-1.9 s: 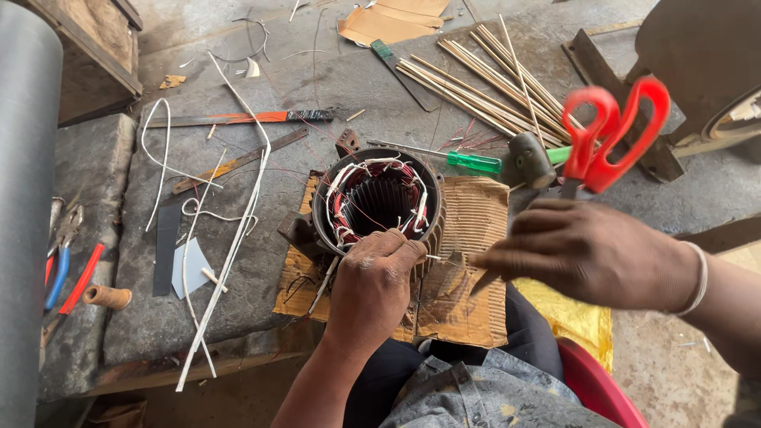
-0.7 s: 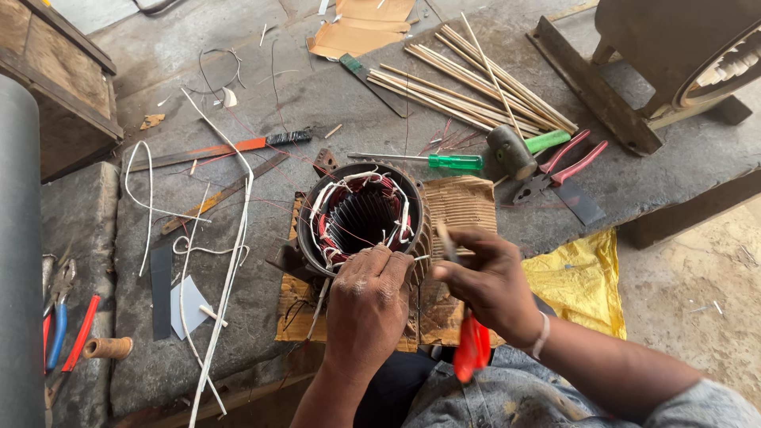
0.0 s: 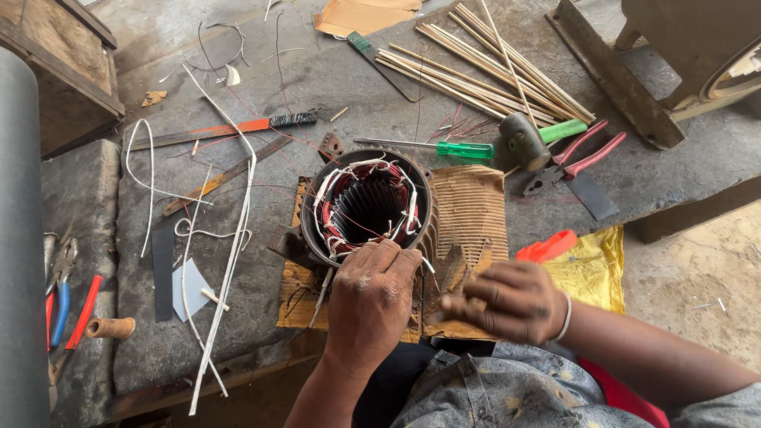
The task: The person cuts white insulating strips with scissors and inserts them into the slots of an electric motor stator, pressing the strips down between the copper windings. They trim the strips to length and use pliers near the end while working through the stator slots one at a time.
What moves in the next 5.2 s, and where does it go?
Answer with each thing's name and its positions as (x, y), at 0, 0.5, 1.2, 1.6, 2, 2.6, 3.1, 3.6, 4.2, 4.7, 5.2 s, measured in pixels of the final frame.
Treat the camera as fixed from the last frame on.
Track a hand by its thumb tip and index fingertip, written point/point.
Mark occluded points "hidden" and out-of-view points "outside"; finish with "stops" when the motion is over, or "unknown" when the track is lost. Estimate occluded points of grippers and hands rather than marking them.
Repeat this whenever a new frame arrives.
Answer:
red-handled scissors: (526, 258) (529, 223) (483, 317) (506, 313) (543, 189) (530, 194) (563, 199) (524, 242) (481, 290) (536, 283) (482, 319)
left hand: (410, 265)/(416, 251) (408, 265)/(413, 249) (421, 263)/(413, 256) (414, 267)/(412, 253) (409, 260)/(420, 246) (405, 260)/(421, 246) (420, 264)/(425, 244) (412, 249)/(407, 241) (413, 247)/(409, 240) (412, 248)/(407, 241) (412, 264)/(416, 240)
right hand: (451, 313)/(441, 297) (438, 281)/(434, 266) (439, 275)/(437, 253) (475, 271)/(468, 252) (477, 264)/(454, 237) (475, 276)/(450, 255) (515, 272)/(490, 239) (461, 235)/(449, 209) (421, 369)/(386, 344) (502, 224)/(477, 171) (461, 253)/(456, 217)

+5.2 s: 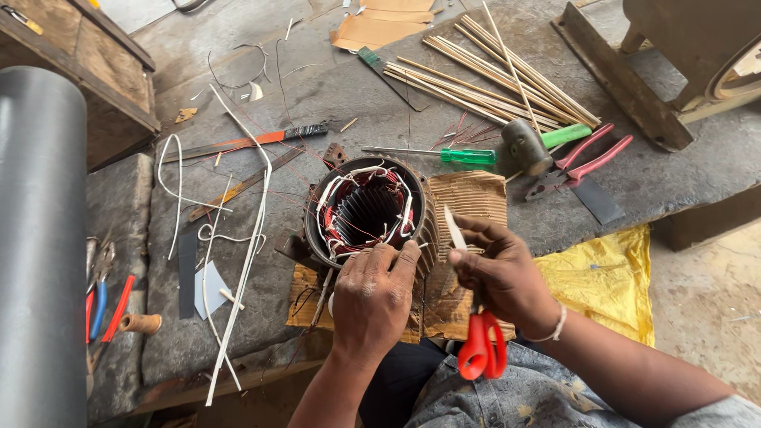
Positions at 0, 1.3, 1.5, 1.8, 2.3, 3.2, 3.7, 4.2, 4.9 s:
red-handled scissors: (478, 321) (548, 281) (552, 267) (536, 268) (540, 271) (509, 156) (493, 132) (500, 155) (531, 153)
left hand: (406, 265)/(410, 243) (373, 249)/(377, 237) (369, 225)/(384, 205) (390, 165)/(408, 136) (357, 167)/(343, 134) (420, 198)/(423, 186) (414, 192)/(424, 182) (418, 194)/(427, 183) (424, 197)/(427, 190)
right hand: (457, 256)/(454, 221) (536, 238)/(528, 220) (534, 227)/(527, 208) (518, 231)/(510, 213) (519, 229)/(510, 211) (439, 201)/(430, 178) (428, 205)/(410, 189) (427, 206)/(425, 183) (454, 214)/(452, 190)

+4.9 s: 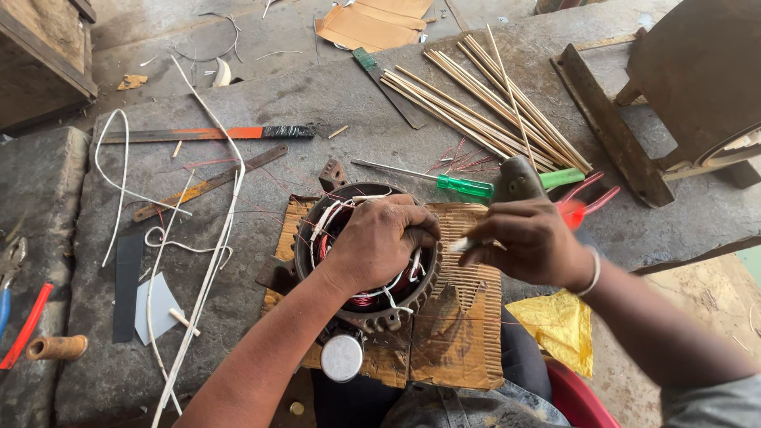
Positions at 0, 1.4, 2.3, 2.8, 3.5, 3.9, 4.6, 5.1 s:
red-handled scissors: (559, 216) (498, 299) (494, 298) (527, 219) (519, 183) (524, 174) (497, 273) (512, 312)
right hand: (466, 266)/(468, 240) (483, 243)/(468, 240) (468, 239)/(446, 212) (460, 244)/(449, 213) (453, 248)/(427, 235) (457, 246)/(428, 238) (529, 201)/(529, 175) (462, 251)/(459, 217)

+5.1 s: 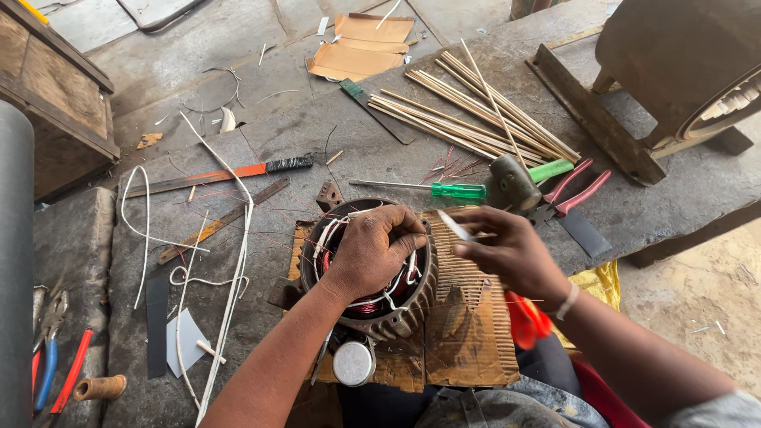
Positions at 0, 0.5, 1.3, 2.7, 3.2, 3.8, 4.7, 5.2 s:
red-handled scissors: (515, 302) (491, 301) (521, 188) (492, 306) (479, 298) (518, 236) (520, 302) (484, 303)
right hand: (459, 250)/(454, 219) (420, 240)/(417, 225) (437, 255)/(432, 237) (470, 261)/(450, 241) (441, 244)/(422, 229) (437, 255)/(423, 232) (463, 236)/(447, 209) (424, 236)/(421, 226)

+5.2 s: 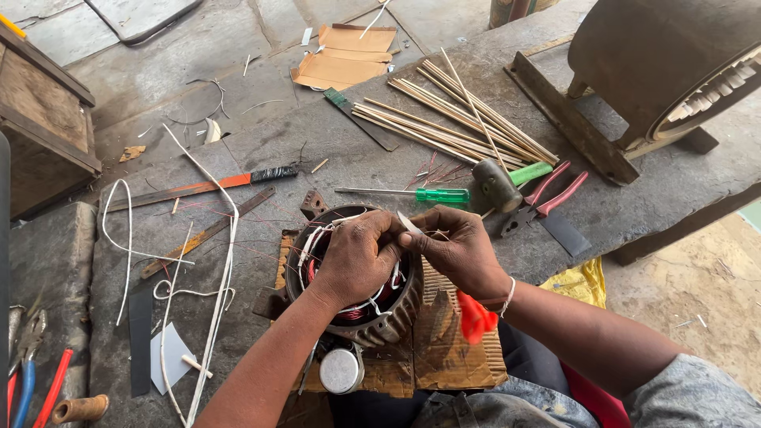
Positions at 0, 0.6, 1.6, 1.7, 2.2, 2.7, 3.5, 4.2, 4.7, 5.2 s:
red-handled scissors: (468, 304) (511, 225) (472, 310) (472, 311) (514, 167) (478, 163) (513, 175) (499, 187) stops
left hand: (406, 240)/(400, 236) (408, 244)/(404, 239) (410, 244)/(399, 242) (408, 244)/(398, 240) (411, 247)/(412, 243) (407, 245)/(413, 239) (405, 255)/(406, 247) (411, 308)/(401, 283) (410, 262)/(403, 240) (401, 250)/(393, 239)
right hand: (407, 240)/(405, 230) (419, 267)/(421, 250) (437, 263)/(421, 237) (430, 257)/(410, 235) (463, 253)/(435, 254) (442, 252)/(408, 255) (456, 213)/(441, 198) (434, 237)/(435, 232) (433, 255)/(424, 249) (403, 251)/(394, 243)

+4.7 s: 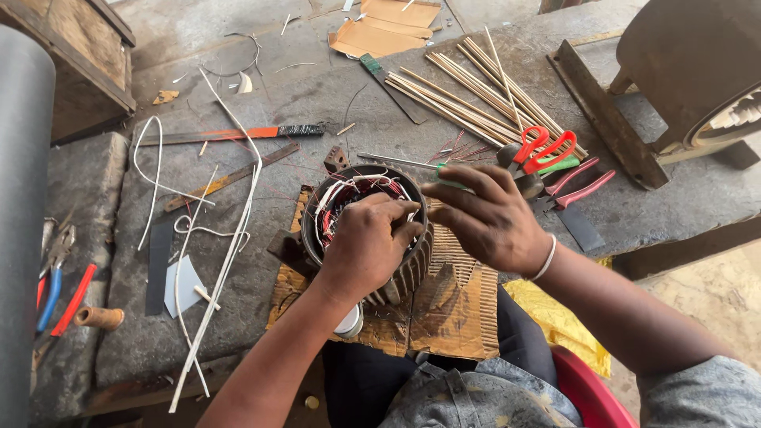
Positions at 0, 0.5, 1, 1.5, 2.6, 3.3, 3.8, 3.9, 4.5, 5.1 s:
left hand: (422, 226)/(418, 203) (415, 213)/(408, 202) (417, 209)/(409, 205) (419, 207)/(411, 206) (425, 220)/(418, 213) (423, 215)/(417, 215) (423, 216)/(417, 215) (423, 215)/(417, 214) (426, 219)/(419, 219) (425, 216)/(418, 212)
right hand: (445, 221)/(437, 213) (417, 211)/(410, 202) (414, 208)/(409, 199) (419, 196)/(431, 195) (429, 208)/(430, 216) (442, 209)/(438, 203) (445, 211)/(433, 206) (433, 213)/(435, 208) (524, 53)/(517, 61) (446, 225)/(430, 208)

